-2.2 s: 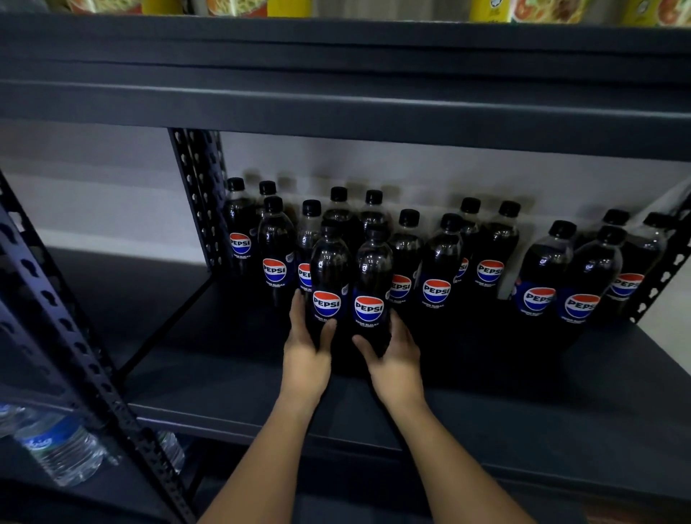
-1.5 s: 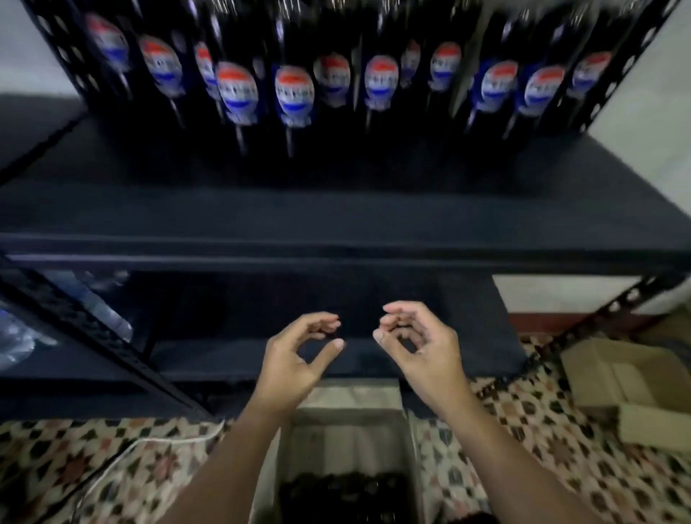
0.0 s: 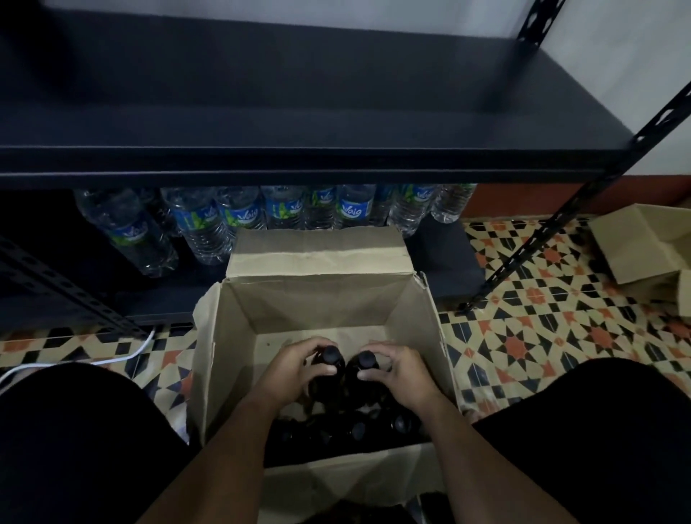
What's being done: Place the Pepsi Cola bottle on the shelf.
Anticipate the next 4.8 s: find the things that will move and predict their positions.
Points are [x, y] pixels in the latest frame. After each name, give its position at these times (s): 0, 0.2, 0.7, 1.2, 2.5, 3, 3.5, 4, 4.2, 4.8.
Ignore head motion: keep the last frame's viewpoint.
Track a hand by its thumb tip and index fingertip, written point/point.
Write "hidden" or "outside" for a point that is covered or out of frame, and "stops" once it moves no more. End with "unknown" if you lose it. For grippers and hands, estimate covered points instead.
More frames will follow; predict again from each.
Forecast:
Pepsi bottle: [327, 378] [329, 339] [367, 75] hidden hidden hidden hidden hidden hidden hidden
Pepsi bottle: [364, 381] [364, 348] [431, 131] hidden hidden hidden hidden hidden hidden hidden
left hand: [335, 373]/[336, 352] [342, 328]/[340, 314] [392, 36]/[390, 35] unknown
right hand: [360, 378]/[361, 356] [363, 343]/[364, 326] [448, 111]/[436, 94] unknown

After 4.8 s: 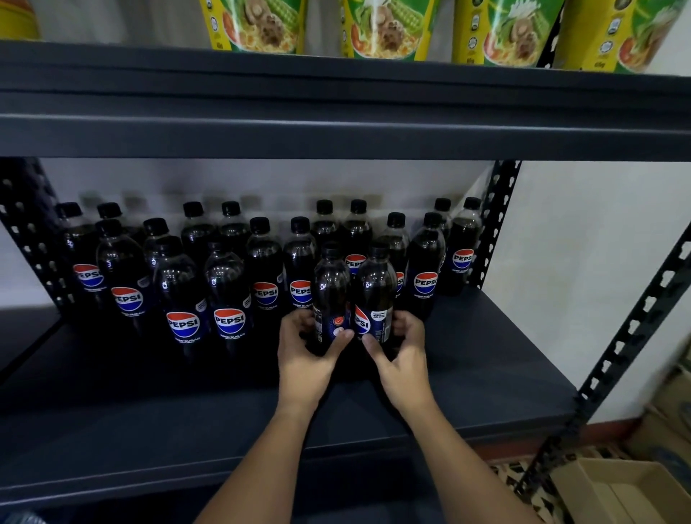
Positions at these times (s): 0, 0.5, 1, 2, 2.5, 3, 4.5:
left hand: [351, 332]/[317, 312] [349, 335]/[315, 311] [348, 335]/[317, 304] [349, 330]/[321, 303] [352, 331]/[324, 307] [353, 332]/[324, 306] outside
right hand: [365, 336]/[390, 314] [358, 341]/[389, 309] [365, 341]/[396, 302] [368, 329]/[394, 303] [368, 329]/[398, 304] [371, 331]/[398, 303] outside

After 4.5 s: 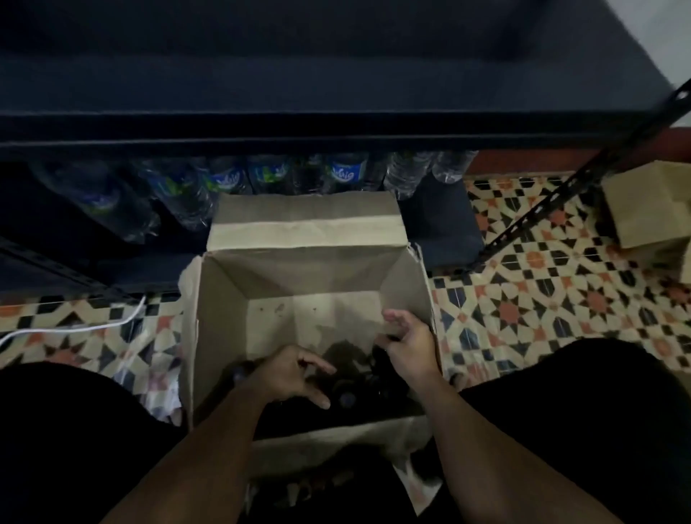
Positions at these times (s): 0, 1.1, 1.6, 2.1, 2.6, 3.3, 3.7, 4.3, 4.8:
Pepsi bottle: [345, 406] [331, 381] [273, 189] hidden hidden hidden hidden hidden hidden
Pepsi bottle: [383, 365] [375, 344] [400, 128] hidden hidden hidden hidden hidden hidden
left hand: [331, 409]/[338, 373] [339, 384]/[351, 355] [276, 207]/[287, 158] unknown
right hand: [376, 341]/[380, 318] [375, 348]/[375, 326] [400, 158]/[402, 112] unknown

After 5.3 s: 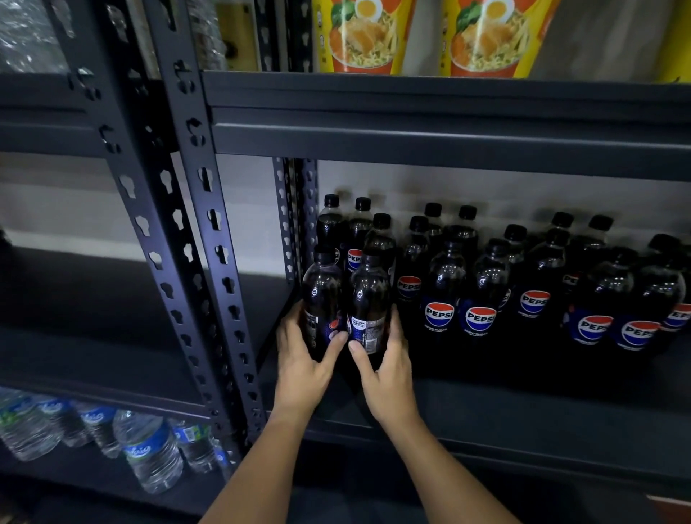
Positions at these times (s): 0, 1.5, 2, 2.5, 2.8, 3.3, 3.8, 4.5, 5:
Pepsi bottle: [323, 306] [324, 301] [320, 287] stops
Pepsi bottle: [368, 310] [365, 305] [358, 292] [359, 289] [359, 290] [358, 290] stops
left hand: [343, 334]/[308, 303] [330, 330]/[305, 303] [323, 318]/[301, 290] [328, 320]/[299, 279] [327, 320]/[299, 279] [327, 321]/[299, 279] [360, 370]/[348, 350] outside outside
right hand: [353, 342]/[391, 305] [352, 337]/[379, 309] [350, 318]/[374, 298] [347, 322]/[381, 284] [347, 324]/[381, 285] [348, 321]/[385, 282] [388, 381]/[399, 347] outside outside

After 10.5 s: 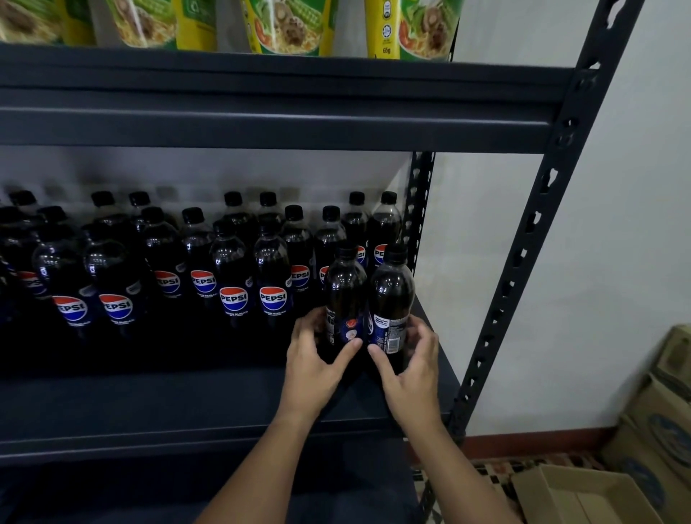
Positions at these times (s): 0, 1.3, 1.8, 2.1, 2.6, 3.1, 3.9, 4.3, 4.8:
Pepsi bottle: [345, 308] [353, 306] [364, 293] [368, 290] [368, 289] [369, 288] [374, 290] [374, 290] hidden
Pepsi bottle: [390, 311] [398, 308] [406, 293] [409, 289] [409, 289] [410, 288] [415, 290] [415, 290] hidden
left hand: [359, 342]/[328, 306] [359, 345]/[337, 308] [373, 328]/[348, 297] [376, 323]/[350, 294] [377, 322]/[353, 294] [375, 320]/[352, 291] [348, 361]/[337, 341] outside/[217, 519] outside
right hand: [373, 347]/[408, 316] [396, 339]/[420, 308] [404, 319]/[423, 291] [406, 317]/[425, 289] [398, 319]/[429, 289] [396, 324]/[429, 292] [376, 370]/[403, 335] [247, 523]/[253, 501] outside

